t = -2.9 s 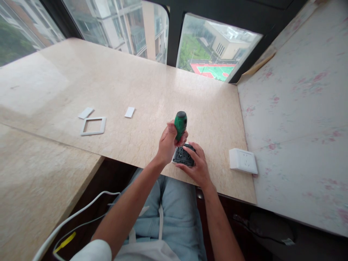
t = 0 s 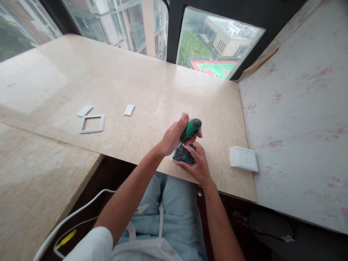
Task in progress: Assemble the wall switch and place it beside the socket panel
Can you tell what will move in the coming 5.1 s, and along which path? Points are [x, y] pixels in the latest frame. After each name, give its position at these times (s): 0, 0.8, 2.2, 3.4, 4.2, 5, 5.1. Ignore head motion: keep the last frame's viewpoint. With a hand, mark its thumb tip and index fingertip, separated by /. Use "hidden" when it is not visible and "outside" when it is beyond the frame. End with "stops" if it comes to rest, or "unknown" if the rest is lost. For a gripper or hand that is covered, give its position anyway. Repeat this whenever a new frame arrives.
green-handled screwdriver: [189, 133] [182, 128] [183, 128] [184, 127] [171, 126] [170, 143] [169, 141]
left hand: [184, 110]/[197, 137] [175, 100]/[191, 131] [176, 109]/[189, 126] [183, 104]/[194, 125] [164, 101]/[177, 122] [180, 146]/[174, 143] [179, 144]/[174, 142]
right hand: [177, 162]/[183, 146] [178, 161]/[183, 146] [178, 161]/[183, 145] [178, 162]/[183, 145] [178, 162]/[183, 145] [179, 160]/[194, 139] [180, 159]/[197, 138]

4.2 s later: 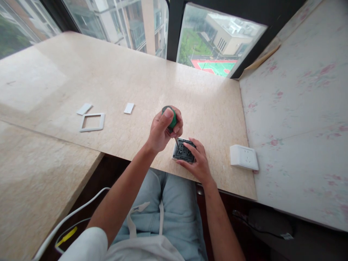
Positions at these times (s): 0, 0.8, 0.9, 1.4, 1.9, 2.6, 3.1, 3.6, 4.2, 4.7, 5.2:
green-handled screwdriver: [172, 123] [171, 141] [169, 140] [165, 139] [166, 140] [166, 140] [162, 143] [163, 144] [163, 144] [170, 147] [170, 146]
left hand: [164, 98]/[178, 120] [180, 144]/[174, 142] [179, 142]/[174, 140] [176, 140]/[171, 139] [178, 141]/[170, 140] [177, 143]/[170, 140] [170, 149]/[170, 144] [171, 151]/[171, 146] [175, 150]/[173, 141] [178, 160]/[179, 137] [177, 158]/[178, 136]
right hand: [178, 160]/[183, 144] [179, 158]/[194, 137] [180, 158]/[197, 136] [180, 158]/[197, 137] [179, 157]/[199, 138] [182, 158]/[198, 141] [182, 157]/[198, 141] [182, 158]/[199, 141] [182, 158]/[196, 137] [180, 156]/[183, 135] [183, 156]/[181, 142]

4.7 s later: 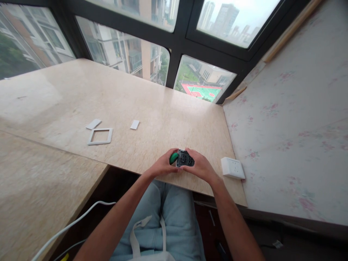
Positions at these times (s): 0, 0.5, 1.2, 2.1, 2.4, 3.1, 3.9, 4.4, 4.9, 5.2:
green-handled screwdriver: [172, 159] [173, 159] [173, 159] [173, 160] [173, 159] [173, 158] [171, 157] [164, 153] [169, 140] [171, 139]
left hand: [180, 171]/[180, 150] [179, 169]/[179, 150] [178, 170]/[180, 151] [179, 170]/[180, 151] [178, 170]/[181, 151] [178, 170]/[181, 151] [181, 167]/[178, 151] [168, 145]/[168, 142] [173, 140]/[171, 133] [174, 138]/[172, 133]
right hand: [181, 167]/[183, 149] [185, 167]/[182, 155] [187, 160]/[183, 154] [183, 162]/[184, 158] [182, 162]/[183, 157] [183, 162]/[182, 158] [182, 162]/[182, 157] [186, 162]/[184, 150] [182, 173]/[187, 148] [181, 170]/[188, 147]

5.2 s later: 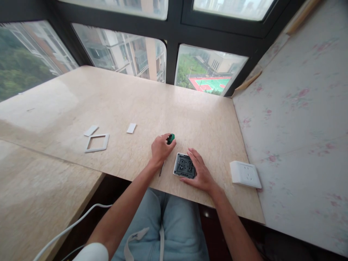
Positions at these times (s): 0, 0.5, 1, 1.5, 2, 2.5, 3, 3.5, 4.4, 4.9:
switch box with black mechanism: [185, 166] [185, 161] [186, 159] [185, 158] [185, 159] [184, 159] [184, 158] [184, 159] [183, 159] [187, 153]
left hand: [173, 140]/[171, 135] [172, 138]/[171, 134] [174, 139]/[174, 135] [183, 173]/[183, 145] [181, 170]/[184, 149] [180, 167]/[185, 155] [179, 166]/[185, 159] [179, 166]/[184, 157] [180, 169]/[182, 147] [180, 165]/[184, 151]
right hand: [181, 178]/[187, 151] [182, 173]/[190, 149] [183, 168]/[192, 148] [184, 167]/[191, 149] [186, 167]/[192, 150] [186, 167]/[188, 153] [185, 167]/[188, 153] [185, 166]/[188, 153] [182, 146]/[184, 137] [130, 136]/[130, 125]

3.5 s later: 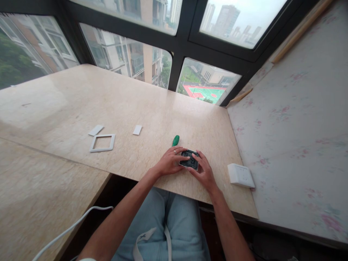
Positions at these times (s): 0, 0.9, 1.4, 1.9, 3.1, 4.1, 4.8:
white switch rocker: [138, 130] [138, 130] [137, 131] [138, 133] [195, 155] [210, 163] [205, 163]
left hand: [184, 167]/[189, 159] [185, 170]/[188, 149] [185, 166]/[189, 153] unknown
right hand: [190, 167]/[192, 155] [189, 149]/[191, 140] [136, 138]/[136, 127] [135, 138]/[135, 129] [202, 150]/[192, 152] [212, 162]/[206, 161] [205, 160]/[201, 159]

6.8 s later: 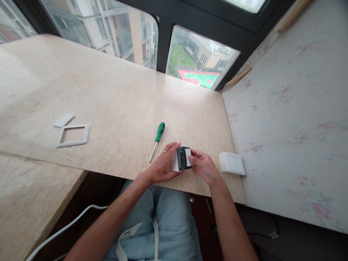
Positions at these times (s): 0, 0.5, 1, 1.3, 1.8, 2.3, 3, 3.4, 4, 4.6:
white switch rocker: [64, 120] [64, 120] [64, 120] [64, 120] [64, 120] [64, 120] [64, 120] [64, 120] [64, 120] [65, 109]
left hand: [183, 173]/[181, 143] [182, 172]/[182, 145] [182, 173]/[185, 149] [183, 174]/[185, 150] [181, 175]/[183, 149] [181, 172]/[180, 144] [176, 166]/[174, 141] [130, 139]/[129, 132] [65, 125]/[63, 118] [71, 116]/[68, 111]

